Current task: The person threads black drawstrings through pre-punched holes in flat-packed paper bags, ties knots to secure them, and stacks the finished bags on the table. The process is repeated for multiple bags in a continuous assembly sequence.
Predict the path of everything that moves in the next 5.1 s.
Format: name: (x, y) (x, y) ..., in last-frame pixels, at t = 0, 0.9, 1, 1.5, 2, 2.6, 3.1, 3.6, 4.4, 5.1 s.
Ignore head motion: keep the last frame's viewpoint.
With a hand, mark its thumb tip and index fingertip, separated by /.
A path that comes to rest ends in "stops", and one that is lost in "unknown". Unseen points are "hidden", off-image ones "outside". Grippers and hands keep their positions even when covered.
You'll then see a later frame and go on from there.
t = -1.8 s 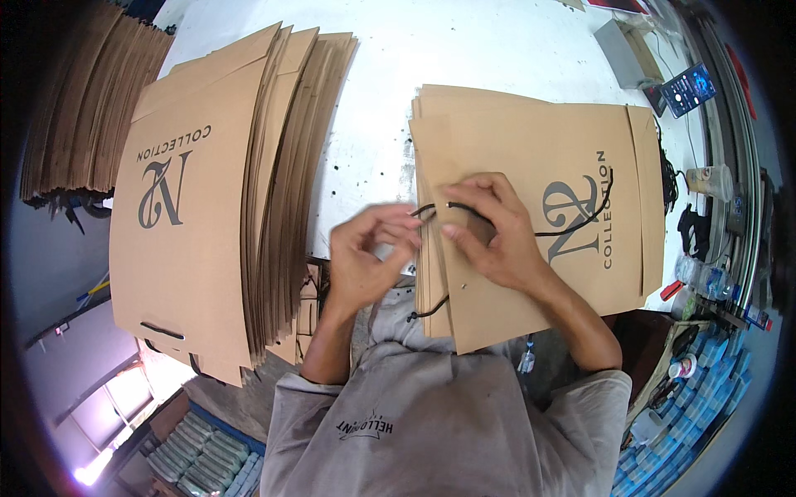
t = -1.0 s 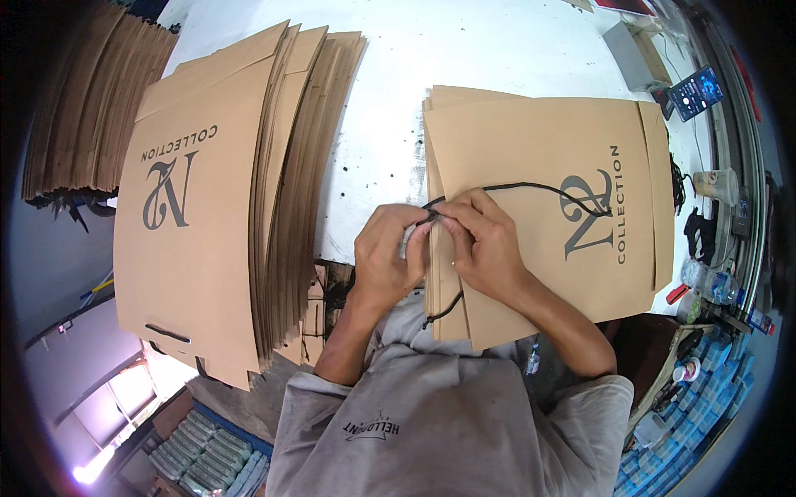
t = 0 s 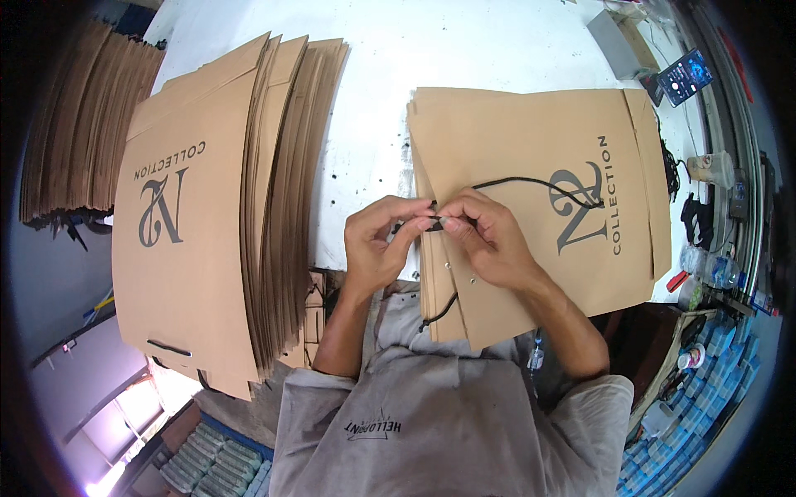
black drawstring cord: (510, 179) (503, 168) (504, 168) (505, 168) (512, 164) (509, 177) (466, 208) (466, 196) (457, 202) (423, 229)
left hand: (430, 223)/(427, 208) (387, 238)/(392, 232) (380, 251)/(387, 248) (436, 264)/(426, 232) (437, 239)/(436, 207) (458, 265)/(453, 211) (376, 260)/(365, 241) (452, 259)/(445, 258) (452, 258)/(456, 245) (458, 344)/(469, 309)
right hand: (445, 221)/(438, 218) (431, 237)/(428, 228) (430, 233)/(426, 223) (589, 217)/(588, 198) (482, 259)/(484, 254) (486, 257)/(481, 254) (493, 259)/(499, 241) (470, 254)/(472, 243) (469, 261)/(463, 250) (638, 217)/(646, 197)

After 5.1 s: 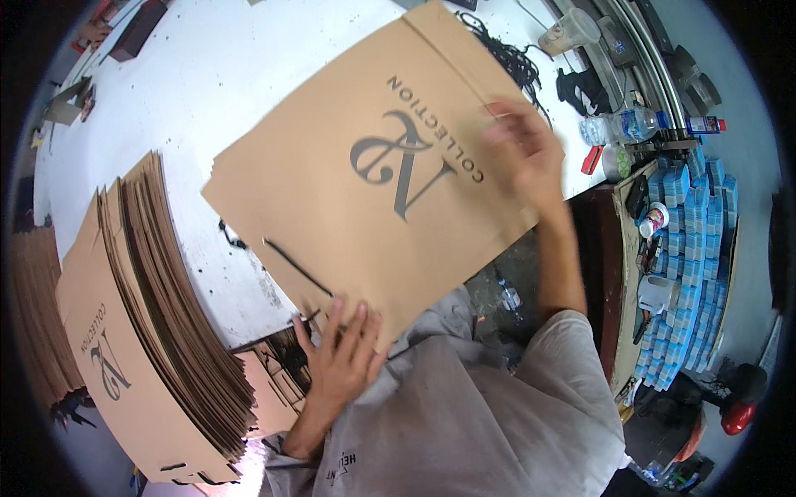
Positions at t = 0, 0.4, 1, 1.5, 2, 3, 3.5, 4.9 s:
brown paper bag: (379, 174) (375, 158) hidden (129, 352) stops
brown paper bag: hidden (330, 314) (330, 314) (330, 314) (369, 216) (336, 220) (341, 218) (356, 216)
black drawstring cord: (296, 267) (204, 364) (117, 491) (160, 458) stops
black drawstring cord: hidden hidden hidden (544, 62) (421, 205) (404, 229) (405, 235) (386, 229)
left hand: (386, 348)/(370, 315) (234, 377)/(233, 360) unknown
right hand: (489, 132)/(489, 106) (531, 107)/(537, 110) (545, 105)/(545, 113) (565, 87)/(562, 76) (418, 230)/(395, 218) (308, 246)/(307, 242) (303, 245)/(298, 241) (309, 247)/(297, 237)

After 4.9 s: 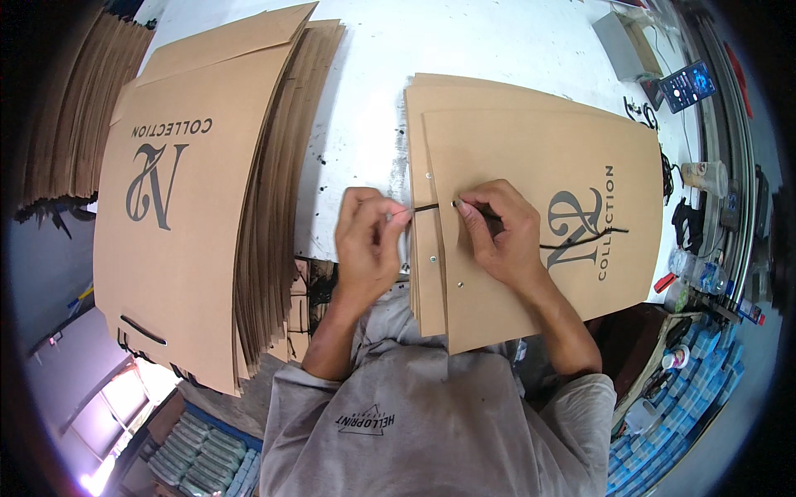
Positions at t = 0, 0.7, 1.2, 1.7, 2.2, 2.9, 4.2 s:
black drawstring cord: (535, 244) (527, 218) (528, 214) (528, 215) (489, 185) (517, 182) (474, 209)
left hand: (409, 218)/(407, 211) (437, 233)/(427, 196) (442, 224)/(449, 209) (432, 211)/(435, 199) (378, 217)/(361, 186) (446, 252)/(449, 221) (450, 273)/(444, 258)
right hand: (462, 215)/(460, 200) (447, 212)/(443, 203) (456, 202)/(449, 208) (454, 201)/(446, 200) (514, 236)/(522, 200) (485, 269)/(487, 264) (470, 265)/(469, 254)

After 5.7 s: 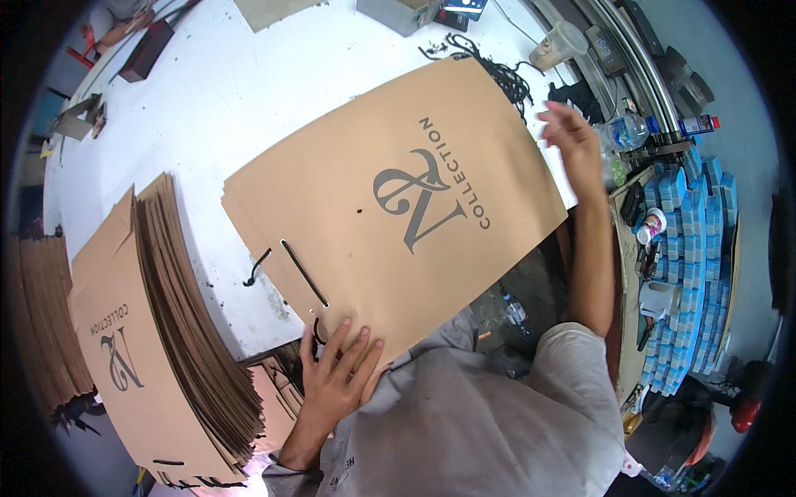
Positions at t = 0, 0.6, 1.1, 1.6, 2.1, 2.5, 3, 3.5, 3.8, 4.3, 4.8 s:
brown paper bag: (398, 211) (296, 153) (372, 214) (362, 213) (369, 207) (364, 213) (361, 212) (362, 216) (363, 214) (362, 212) (358, 206)
black drawstring cord: (305, 273) (357, 372) (348, 347) stops
black drawstring cord: hidden (539, 93) (404, 210) (380, 234) (385, 234) (363, 242) (325, 210) (322, 218) (332, 220) (327, 219) (308, 196)
left hand: (378, 369)/(379, 344) (121, 220)/(131, 206) (224, 239)/(212, 240) (277, 270)/(269, 261) (292, 256)/(288, 247) (269, 292)/(271, 271) (290, 280)/(267, 265) (291, 274)/(284, 263) (279, 288)/(280, 280) (295, 319)/(259, 304) (302, 292)/(287, 267)
right hand: (548, 121)/(543, 106) (538, 86)/(533, 91) (349, 226)/(347, 218) (300, 245)/(302, 240) (299, 243)/(300, 238) (301, 275)/(287, 268) (293, 257)/(286, 251) (292, 261)/(291, 263) (298, 275)/(292, 270) (407, 233)/(391, 211) (349, 281)/(346, 278)

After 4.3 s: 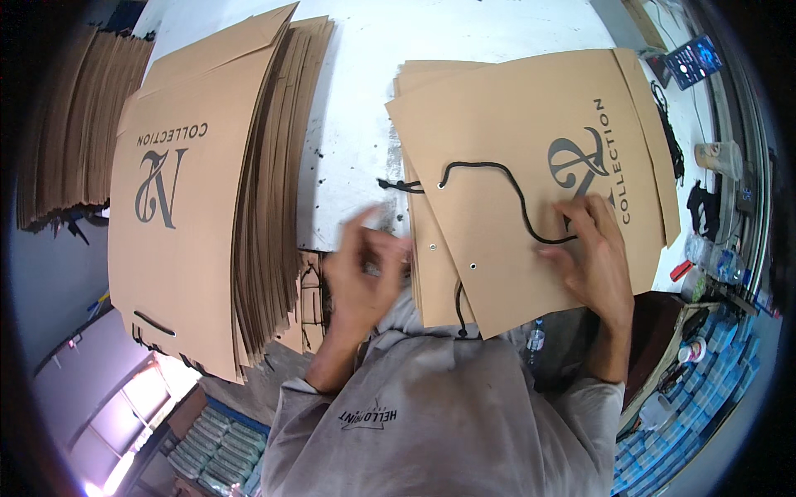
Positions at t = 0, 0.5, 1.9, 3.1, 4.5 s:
brown paper bag: (535, 184) (542, 178) (558, 175) (547, 175) (490, 191)
black drawstring cord: (498, 166) (500, 135) (515, 154) (465, 171) (388, 245)
left hand: (405, 241)/(376, 204) (431, 218)/(427, 185) (468, 238)/(472, 200) (440, 233)/(440, 226) (368, 250)/(366, 256)
right hand: (561, 230)/(565, 203) (489, 239)/(489, 234) (487, 236)/(497, 229) (457, 242)/(452, 232) (554, 231)/(564, 183)

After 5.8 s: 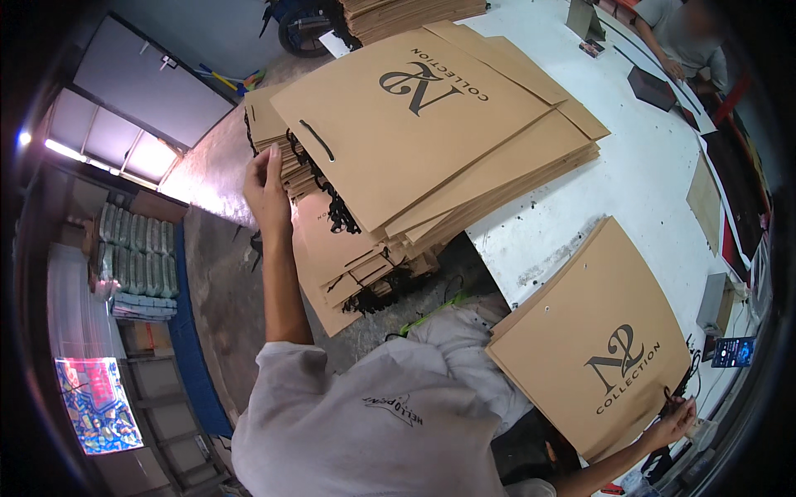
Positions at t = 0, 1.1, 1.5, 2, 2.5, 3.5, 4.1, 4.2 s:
brown paper bag: (595, 342) (595, 342) (594, 349) (596, 359) (598, 357) (609, 341) stops
black drawstring cord: (678, 398) (614, 340) (608, 360) (602, 336) (598, 336) (600, 321) stops
left hand: (281, 150)/(274, 149) (519, 319)/(529, 310) (560, 283)/(556, 265) (562, 294)/(573, 274) (554, 286)/(564, 273) (573, 264)/(574, 271) (556, 279)/(560, 277) (554, 282)/(562, 277)
right hand: (688, 402)/(685, 397) (623, 356)/(624, 350) (579, 325)/(589, 319) (583, 300)/(589, 291) (576, 303)/(583, 294) (562, 307)/(567, 304) (561, 296)/(565, 287) (565, 299)/(567, 293)

